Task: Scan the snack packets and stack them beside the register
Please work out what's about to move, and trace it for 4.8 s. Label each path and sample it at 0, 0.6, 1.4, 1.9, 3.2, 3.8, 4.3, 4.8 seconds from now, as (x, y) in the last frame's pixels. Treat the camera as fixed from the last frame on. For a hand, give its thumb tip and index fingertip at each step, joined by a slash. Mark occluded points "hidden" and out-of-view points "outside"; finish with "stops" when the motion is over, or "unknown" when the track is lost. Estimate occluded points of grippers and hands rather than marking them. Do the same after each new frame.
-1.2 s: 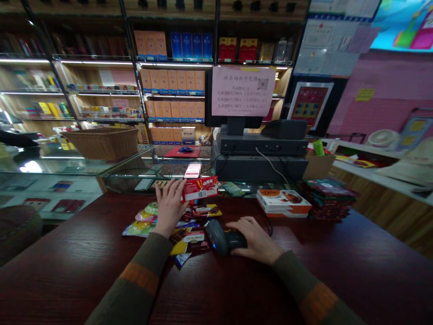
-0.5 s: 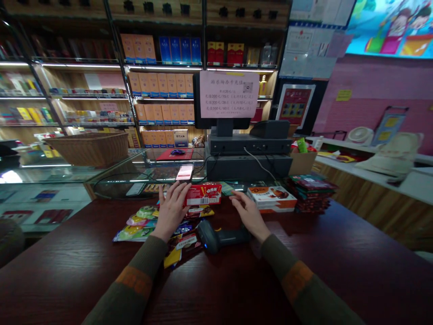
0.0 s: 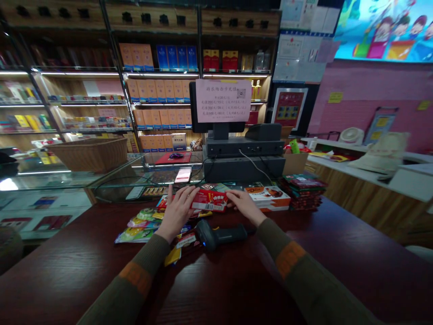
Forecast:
red snack box: (209, 200) (218, 195) (226, 196) (227, 200) (225, 200) (256, 192) (261, 192) (262, 192)
left hand: (191, 206)/(199, 189) (200, 203)/(207, 185) (214, 203)/(214, 190) (216, 207)/(219, 195) (214, 206)/(218, 195) (244, 200)/(246, 186) (254, 202)/(251, 185) (256, 203)/(252, 184)
right hand: (227, 194)/(223, 193) (232, 194)/(231, 195) (239, 197)/(238, 195) (240, 204)/(236, 197) (240, 203)/(235, 198) (274, 197)/(266, 189) (281, 199)/(275, 188) (282, 200)/(280, 185)

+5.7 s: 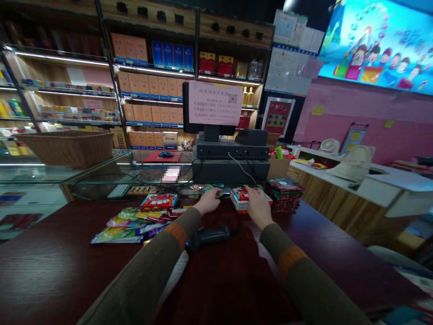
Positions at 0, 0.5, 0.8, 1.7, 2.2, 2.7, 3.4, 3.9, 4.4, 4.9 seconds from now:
red snack box: (159, 200) (159, 200) (159, 200) (164, 202) (166, 201) (179, 201) (197, 200) (198, 201) (197, 204) (195, 205)
left hand: (218, 202)/(222, 192) (184, 203)/(192, 197) (169, 204)/(179, 198) (148, 204)/(151, 202) (146, 201)/(149, 198) (156, 206)/(162, 193) (172, 209)/(180, 194) (177, 209)/(181, 195) (177, 211)/(178, 191) (176, 213)/(181, 193)
right hand: (253, 199)/(247, 187) (221, 200)/(214, 191) (209, 201)/(202, 193) (177, 206)/(170, 203) (178, 202)/(171, 202) (198, 201)/(190, 195) (212, 202)/(211, 196) (214, 197)/(212, 196) (211, 195)/(210, 194) (209, 195)/(208, 194)

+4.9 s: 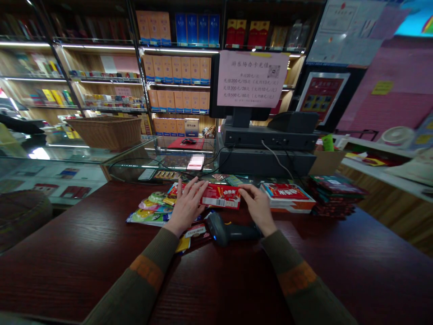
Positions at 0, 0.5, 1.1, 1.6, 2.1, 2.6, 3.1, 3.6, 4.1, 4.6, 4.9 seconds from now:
black handheld barcode scanner: (227, 231) (227, 231) (225, 231) (224, 217) (220, 215) (220, 217) (220, 218) (223, 220) (223, 222) (227, 222) (227, 222)
red snack box: (221, 196) (212, 190) (201, 188) (202, 188) (202, 187) (201, 187) (200, 187) (199, 186) (200, 186) (209, 189) (211, 190)
left hand: (203, 203)/(209, 183) (197, 199)/(200, 181) (188, 197)/(189, 178) (188, 198)/(190, 179) (187, 198)/(190, 178) (186, 197)/(189, 178) (187, 197)/(188, 177) (186, 196)/(187, 177) (186, 195)/(187, 177) (192, 197)/(196, 180) (192, 198)/(197, 180)
right hand: (240, 189)/(238, 187) (242, 197)/(238, 187) (235, 244)/(228, 218) (235, 227)/(228, 210) (230, 225)/(224, 211) (228, 228)/(223, 213) (229, 229)/(223, 212) (232, 231)/(225, 209) (230, 227)/(225, 208) (233, 192)/(231, 181) (230, 194)/(227, 183)

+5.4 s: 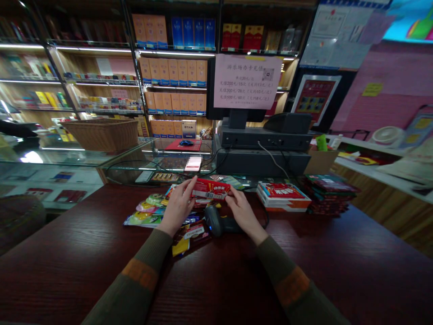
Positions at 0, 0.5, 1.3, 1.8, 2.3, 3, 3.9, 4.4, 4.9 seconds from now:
red snack box: (212, 190) (216, 184) (247, 183) (272, 188) (277, 189) (280, 190) (280, 189) (280, 189) (284, 190)
left hand: (194, 198)/(196, 177) (198, 196)/(196, 178) (231, 204)/(233, 183) (254, 207)/(256, 187) (262, 211)/(264, 192) (268, 212)/(270, 193) (269, 209)/(271, 191) (268, 210)/(270, 189) (247, 202)/(253, 188)
right hand: (227, 196)/(226, 185) (231, 194)/(229, 185) (268, 191)/(268, 184) (289, 197)/(288, 191) (296, 200)/(293, 190) (307, 204)/(302, 189) (298, 206)/(289, 191) (298, 205)/(289, 191) (283, 201)/(273, 188)

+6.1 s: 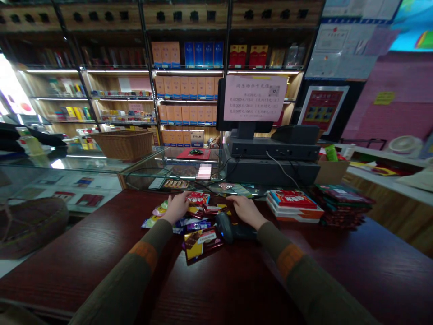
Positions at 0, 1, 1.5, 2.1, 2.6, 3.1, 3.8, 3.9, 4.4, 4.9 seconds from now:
red snack box: (197, 198) (195, 199) (200, 196) (210, 198) (228, 197) (236, 199) stops
left hand: (187, 200)/(192, 193) (181, 198)/(182, 195) (182, 195)/(186, 190) (190, 199)/(195, 188) (206, 201)/(212, 192) (217, 203)/(220, 198) (215, 200)/(216, 198) (214, 199)/(215, 198) (214, 206)/(217, 185) (214, 206)/(219, 186)
right hand: (235, 202)/(225, 199) (209, 202)/(204, 199) (214, 197)/(208, 197) (228, 198)/(221, 196) (247, 201)/(242, 196) (254, 203)/(250, 197) (252, 202)/(248, 198) (251, 202)/(247, 198) (254, 196)/(250, 194) (254, 196)/(249, 195)

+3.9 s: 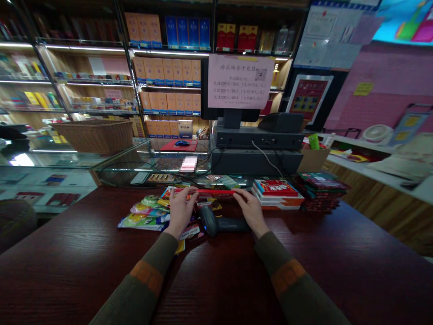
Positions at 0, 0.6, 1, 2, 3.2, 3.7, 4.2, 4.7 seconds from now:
black handheld barcode scanner: (219, 223) (219, 223) (219, 223) (217, 223) (214, 215) (216, 219) (216, 222) (216, 223)
red snack box: (216, 192) (216, 192) (216, 194) (194, 185) (193, 186) (192, 185) (192, 185) (197, 187)
left hand: (196, 193)/(198, 192) (197, 200)/(199, 178) (196, 200)/(201, 179) (180, 196)/(179, 177) (177, 196)/(178, 178) (177, 196)/(177, 177) (178, 196)/(177, 177) (181, 197)/(182, 178)
right hand: (235, 194)/(231, 190) (237, 188)/(233, 186) (237, 188)/(233, 187) (223, 240)/(218, 208) (221, 227)/(216, 212) (224, 231)/(217, 206) (224, 237)/(218, 207) (227, 197)/(224, 189)

